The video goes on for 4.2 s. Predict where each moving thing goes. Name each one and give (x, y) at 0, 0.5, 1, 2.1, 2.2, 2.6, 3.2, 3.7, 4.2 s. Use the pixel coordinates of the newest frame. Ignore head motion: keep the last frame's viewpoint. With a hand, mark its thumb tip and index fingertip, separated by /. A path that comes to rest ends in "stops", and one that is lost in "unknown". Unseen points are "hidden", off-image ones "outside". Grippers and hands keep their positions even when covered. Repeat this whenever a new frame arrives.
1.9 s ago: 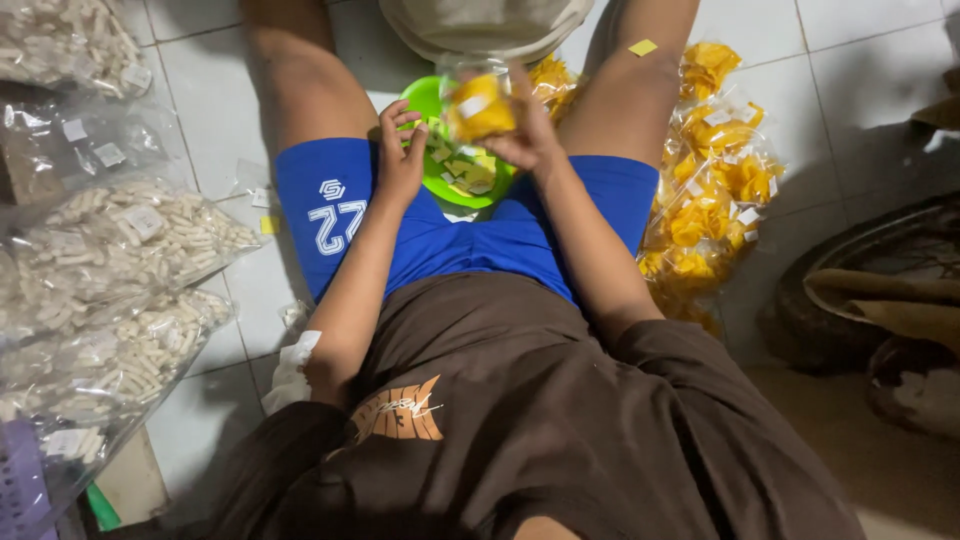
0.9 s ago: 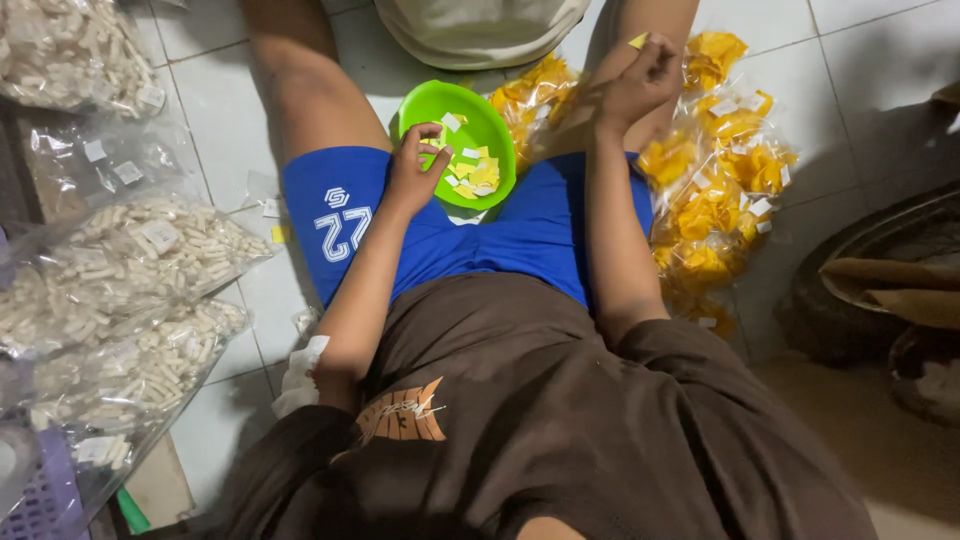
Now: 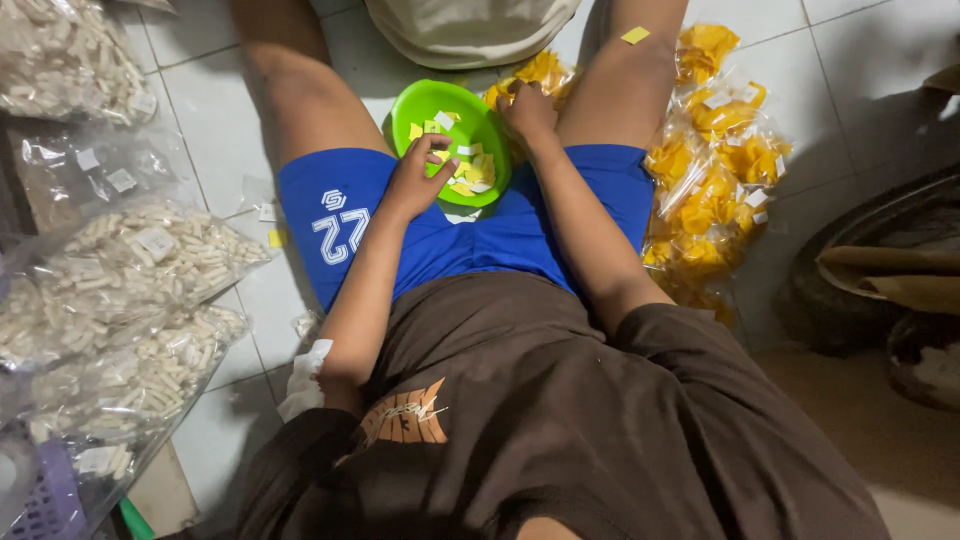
clear packet of yellow chips: (502, 99) (503, 101) (504, 103) (512, 99) (514, 100) (488, 103) (474, 148) (465, 150) (441, 149)
left hand: (455, 161)/(450, 145) (459, 165)/(452, 148) (459, 166)/(454, 148) (460, 169)/(454, 152) (460, 169)/(454, 153) (459, 165)/(431, 124) (461, 173)/(450, 140) (461, 172)/(452, 144) (460, 168)/(416, 119)
right hand: (498, 97)/(510, 89) (508, 112)/(513, 90) (501, 116)/(503, 106) (534, 63)/(531, 53) (539, 69)/(533, 51) (487, 97)/(485, 86) (493, 87)/(493, 90) (482, 127)/(483, 124) (443, 141)/(444, 139)

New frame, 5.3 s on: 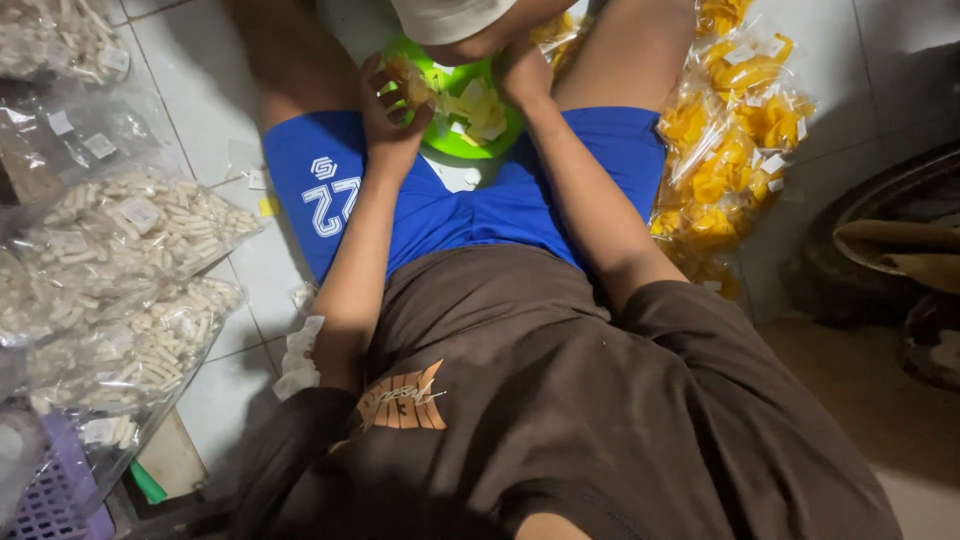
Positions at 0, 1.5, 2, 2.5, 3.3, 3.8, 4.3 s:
clear packet of yellow chips: (411, 87) (428, 101) (423, 99) (425, 110) (427, 113) (443, 112) (429, 98)
left hand: (431, 106)/(379, 57) (454, 125)/(399, 64) (448, 120)/(396, 62) (446, 129)/(416, 72) (449, 134)/(415, 67) (425, 96)/(421, 99) (399, 84)/(397, 84)
right hand: (500, 53)/(505, 51) (458, 61)/(461, 53) (454, 57)/(455, 52) (454, 88)/(443, 91) (445, 89)/(448, 89) (442, 80)/(438, 74) (440, 109)/(445, 93)

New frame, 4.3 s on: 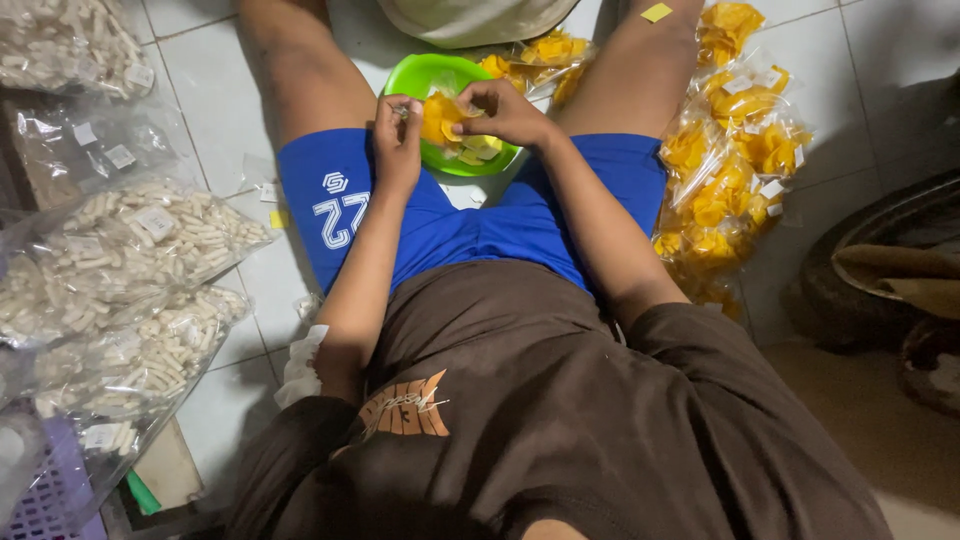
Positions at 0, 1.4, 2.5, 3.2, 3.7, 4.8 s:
clear packet of yellow chips: (442, 118) (431, 123) (471, 164) (450, 124) (454, 114) (452, 88)
left hand: (414, 105)/(412, 105) (423, 112)/(394, 83) (462, 135)/(454, 108) (423, 105)/(431, 102) (427, 108)/(427, 94) (416, 103)/(433, 98)
right hand: (452, 129)/(458, 115) (477, 77)/(483, 83) (487, 117)/(490, 119) (466, 85)/(463, 81) (473, 73)/(467, 77) (477, 64)/(476, 81)

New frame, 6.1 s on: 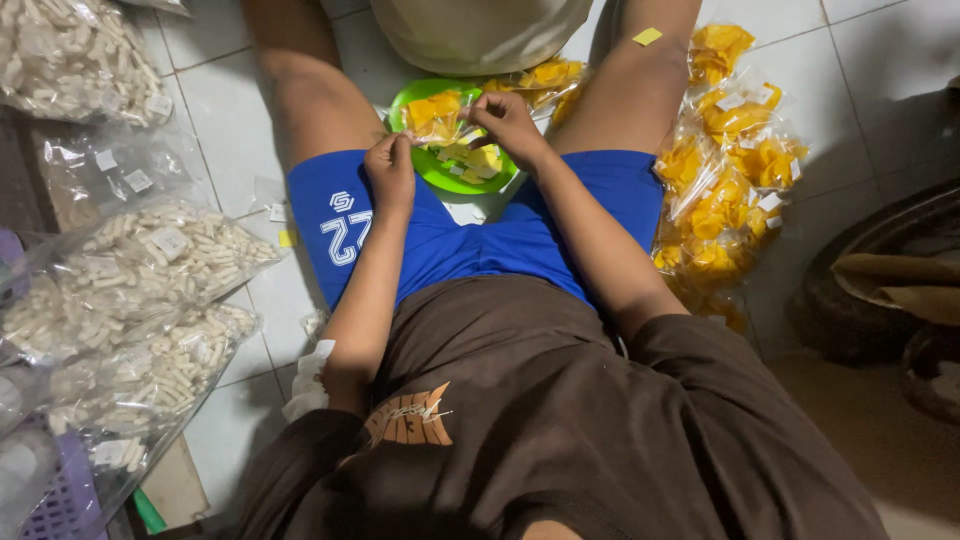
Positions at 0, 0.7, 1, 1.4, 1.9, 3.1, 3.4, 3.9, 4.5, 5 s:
clear packet of yellow chips: (435, 117) (435, 118) (435, 119) (445, 114) (432, 125) (447, 121) (457, 132) (412, 105) (422, 110) (406, 101)
left hand: (404, 135)/(396, 165) (405, 128)/(407, 159) (404, 128)/(424, 145) (417, 129)/(423, 154) (440, 135)/(401, 108) (445, 146)/(432, 107) (471, 160)/(425, 98) (387, 121)/(396, 130) (401, 121)/(408, 114) (386, 115)/(396, 113)
right hand: (463, 110)/(475, 122) (470, 108)/(489, 123) (466, 112)/(475, 111) (453, 103)/(453, 110) (445, 122)/(435, 112) (470, 99)/(458, 99) (475, 102)/(486, 126) (481, 109)/(478, 127) (460, 151)/(474, 151) (451, 114)/(450, 119)

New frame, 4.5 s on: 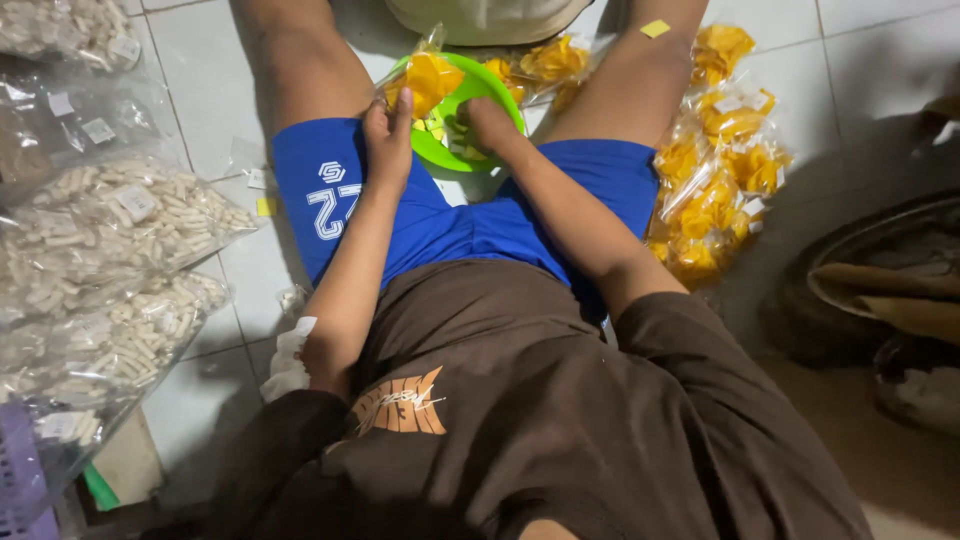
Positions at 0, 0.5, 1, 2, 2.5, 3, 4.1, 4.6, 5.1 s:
clear packet of yellow chips: (426, 81) (410, 70) (409, 89) (423, 104) (422, 105) (426, 108) stops
small white label sticker: hidden (458, 86) (465, 73) (449, 113) (446, 116) (450, 118) stops
left hand: (404, 91)/(411, 84) (388, 82)/(397, 81) (392, 85)/(343, 61) (440, 110)/(438, 108) (445, 115)/(441, 108) (447, 117)/(443, 110) stops
right hand: (456, 129)/(470, 130) (454, 88)/(452, 94) (471, 78)/(460, 68) (455, 104)/(449, 105) (451, 113)/(450, 109) (460, 115)/(455, 112) (459, 124)/(453, 121) stops

